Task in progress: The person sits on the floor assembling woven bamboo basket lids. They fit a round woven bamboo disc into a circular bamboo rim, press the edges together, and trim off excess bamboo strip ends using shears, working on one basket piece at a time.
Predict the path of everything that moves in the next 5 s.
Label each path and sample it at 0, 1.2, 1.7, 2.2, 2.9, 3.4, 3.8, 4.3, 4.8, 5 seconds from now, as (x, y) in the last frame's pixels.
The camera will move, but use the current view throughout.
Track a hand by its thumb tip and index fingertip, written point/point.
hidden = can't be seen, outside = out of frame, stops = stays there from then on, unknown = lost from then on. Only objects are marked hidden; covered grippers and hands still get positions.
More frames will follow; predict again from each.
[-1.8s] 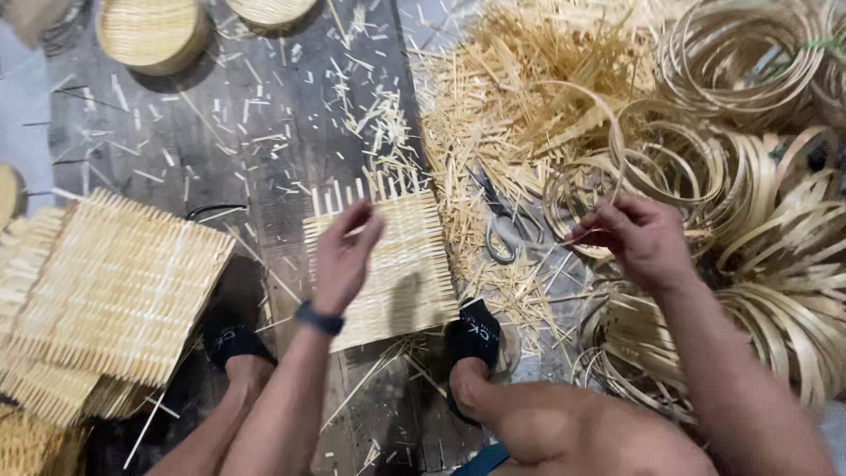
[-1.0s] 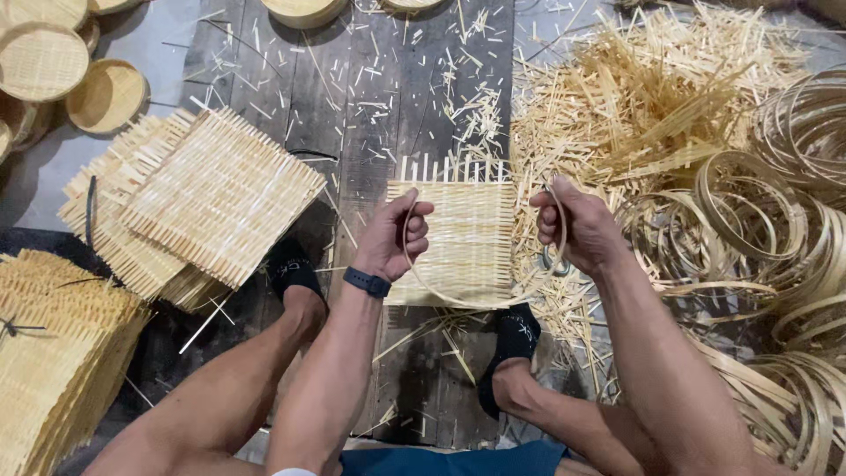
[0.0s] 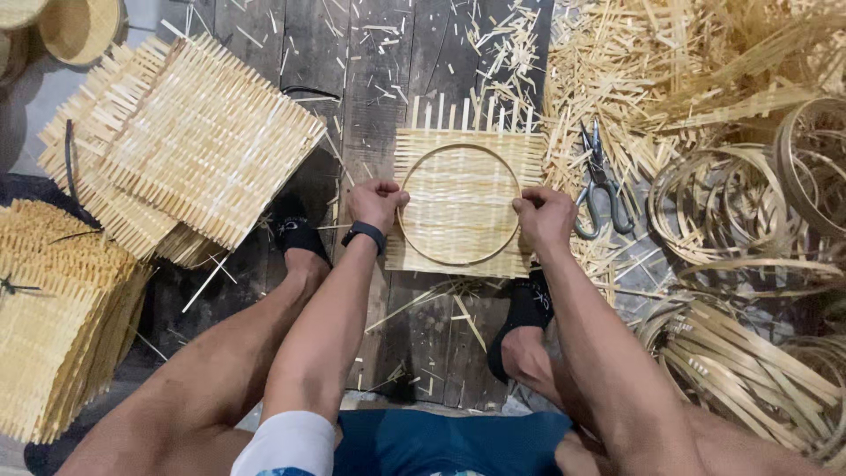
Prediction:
thin bamboo rim hoop: (459, 205) (456, 214) (463, 222) (448, 238) (450, 222) (449, 193) (446, 182) (456, 196) stops
woven bamboo mat: (464, 201) (465, 201) (478, 207) (460, 233) (458, 220) (458, 189) (453, 172) (459, 189) stops
round wooden mold with block base: hidden hidden hidden hidden (450, 228) (449, 191) (446, 181) (460, 197) stops
dark metal shears: (600, 182) (600, 182) (600, 182) (600, 182) (600, 182) (587, 185) (578, 202) (588, 242) (617, 186) (573, 228)
left hand: (408, 195)/(398, 187) (433, 169)/(424, 154) (449, 165)/(452, 159) (444, 167)/(432, 182) (464, 190)/(454, 167) (444, 262)/(437, 227) (463, 203)/(457, 149) (494, 210)/(456, 164) (498, 209)/(471, 169) (501, 208)/(472, 171)
right hand: (515, 201)/(524, 192) (435, 260)/(445, 202) (428, 272)/(425, 230) (458, 176)/(460, 194) (540, 166)/(537, 186) (576, 221)/(600, 208) (560, 236)/(562, 226) (565, 240)/(574, 254) (595, 187)/(611, 196) (556, 236)/(576, 241)

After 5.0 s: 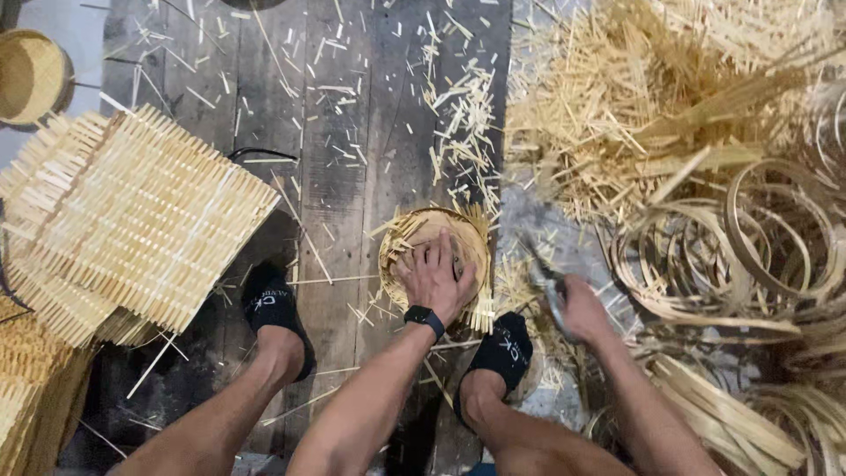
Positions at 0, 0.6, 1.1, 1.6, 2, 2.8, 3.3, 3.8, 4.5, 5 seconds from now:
thin bamboo rim hoop: (435, 259) (446, 271) (433, 273) (439, 276) (439, 277) (437, 285) stops
woven bamboo mat: (435, 259) (446, 271) (434, 270) (439, 276) (436, 277) (437, 282) stops
round wooden mold with block base: (438, 260) (445, 273) (436, 273) (440, 279) (440, 278) (437, 286) (439, 288) (436, 282) stops
dark metal shears: (549, 280) (517, 270) (510, 258) (516, 261) (510, 259) (509, 259) (519, 282) (516, 273) (508, 252) (553, 231)
left hand: (475, 267)/(444, 229) (477, 292)/(461, 241) (453, 307)/(457, 251) (446, 315)/(457, 276) (467, 290)/(414, 242) (427, 313)/(458, 258) (460, 311)/(457, 269) (457, 314)/(447, 244) (436, 326)/(471, 272) (431, 232)/(417, 220)
right hand: (532, 291)/(552, 293) (526, 271)/(547, 264) (522, 270)/(533, 253) (520, 268)/(544, 256) (517, 273)/(542, 253) (522, 245)/(530, 231) (520, 259)/(532, 256) (511, 279)/(524, 264) (510, 266)/(538, 251) (545, 274)/(588, 248)

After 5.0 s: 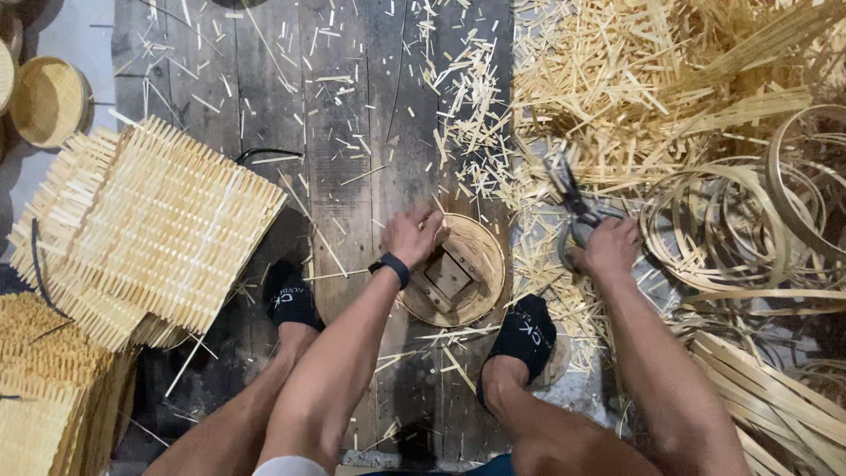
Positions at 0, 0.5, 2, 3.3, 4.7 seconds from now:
thin bamboo rim hoop: (451, 270) (463, 277) (466, 224) hidden hidden
woven bamboo mat: (451, 270) (463, 277) (466, 222) hidden hidden
round wooden mold with block base: (449, 272) (461, 280) (473, 244) (493, 252) (427, 238)
woven bamboo mat: (177, 225) (177, 225) (177, 225) (177, 225) (61, 182)
left hand: (444, 216)/(429, 205) (474, 221)/(465, 217) (438, 271)/(433, 249) (458, 235)/(471, 249) (173, 212)/(158, 184)
right hand: (568, 251)/(614, 221) (501, 251)/(511, 254) (483, 277)/(507, 227) (535, 258)/(508, 238) (508, 246)/(495, 247)

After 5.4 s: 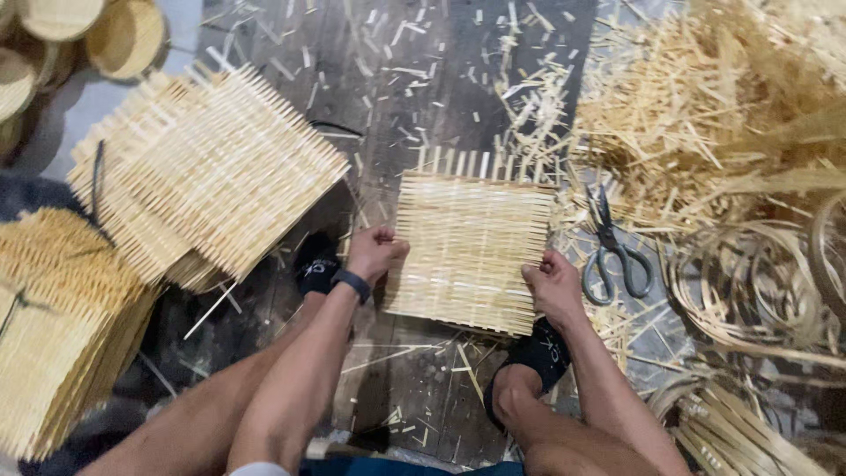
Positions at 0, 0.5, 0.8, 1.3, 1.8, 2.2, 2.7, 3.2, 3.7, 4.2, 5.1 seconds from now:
woven bamboo mat: (469, 249) (468, 266) (474, 254) stops
thin bamboo rim hoop: hidden outside outside (558, 326) (524, 384) (527, 395) (501, 290) (479, 253) (470, 254) stops
left hand: (413, 241)/(404, 234) (399, 256)/(378, 233) (369, 226)/(336, 202) (507, 186)/(526, 206) (485, 213)/(502, 296) (478, 210)/(477, 277) (444, 192)/(437, 223) (419, 212)/(416, 213) (418, 239)/(410, 229) (420, 230)/(406, 240) (416, 235)/(413, 232)
right hand: (519, 263)/(522, 252) (806, 301)/outside outside (638, 386)/(630, 364) (506, 299)/(515, 290) (495, 280)/(510, 264) (607, 230)/(584, 258) (547, 241)/(551, 233) (524, 244)/(534, 232) (518, 243)/(534, 245) (526, 242)/(533, 239)

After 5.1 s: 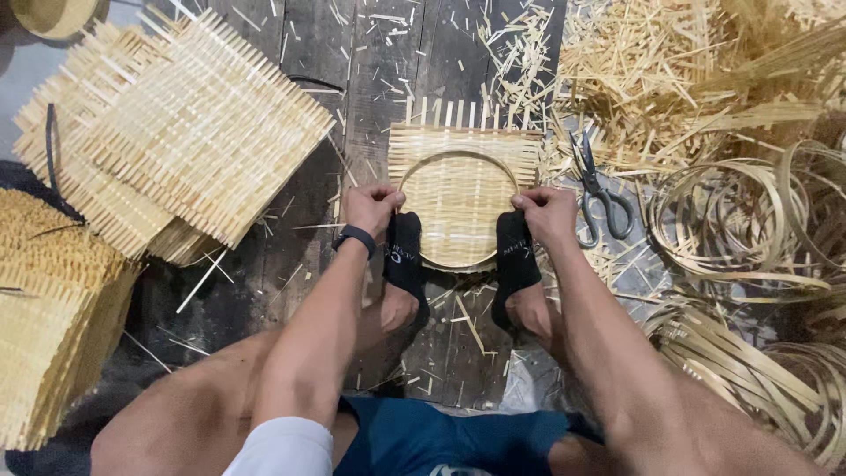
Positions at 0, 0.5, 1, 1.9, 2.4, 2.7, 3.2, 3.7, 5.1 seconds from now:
round wooden mold with block base: hidden hidden hidden (469, 204) (442, 213) (449, 211) (467, 215) (475, 213) (474, 226)
dark metal shears: (595, 192) (595, 192) (595, 192) (595, 192) (590, 189) (585, 200) (580, 213) (558, 244) (551, 217)
woven bamboo mat: (463, 196) (476, 192) (460, 212) (472, 194) (449, 215) (454, 210) (469, 216) (477, 212) (475, 221)
thin bamboo rim hoop: (457, 209) (465, 207) (460, 215) (470, 193) (442, 215) (449, 211) (466, 213) (474, 212) (473, 225)
left hand: (404, 192)/(400, 190) (457, 153)/(458, 149) (457, 152)/(451, 160) (471, 163)/(458, 141) (432, 266)/(417, 231) (482, 235)/(468, 183) (473, 251)/(458, 185) (502, 226)/(462, 177) (486, 260)/(486, 197)
right hand: (514, 192)/(519, 188) (423, 271)/(424, 226) (479, 152)/(476, 152) (589, 149)/(606, 145) (570, 227)/(608, 201) (574, 238)/(585, 223) (548, 227)/(550, 231) (544, 253)/(577, 252) (553, 222)/(568, 213)

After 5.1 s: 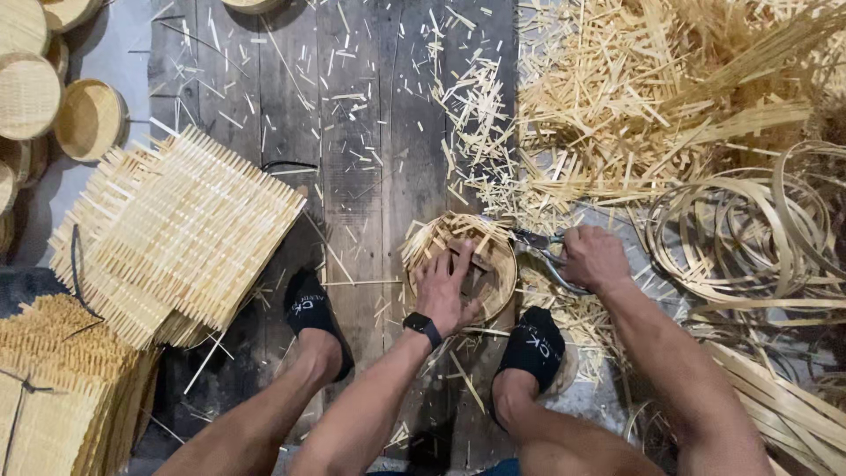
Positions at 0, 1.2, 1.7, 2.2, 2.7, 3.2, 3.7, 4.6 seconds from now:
dark metal shears: (545, 250) (543, 251) (531, 251) (525, 248) (528, 243) (533, 247) (603, 202) (602, 217)
woven bamboo mat: (459, 267) (456, 271) (458, 273) (459, 270) (453, 268) (450, 270) (453, 275) (468, 283)
left hand: (479, 304)/(468, 241) (478, 304)/(474, 264) (455, 320)/(477, 281) (483, 297)/(449, 235) (458, 315)/(470, 247) (479, 293)/(454, 235) (465, 257)/(452, 224) (435, 225)/(430, 226)
right hand: (548, 255)/(564, 243) (541, 249)/(555, 233) (537, 264)/(564, 241) (544, 253)/(559, 230) (547, 253)/(566, 254) (540, 259)/(556, 246) (570, 218)/(596, 220) (507, 279)/(513, 276)

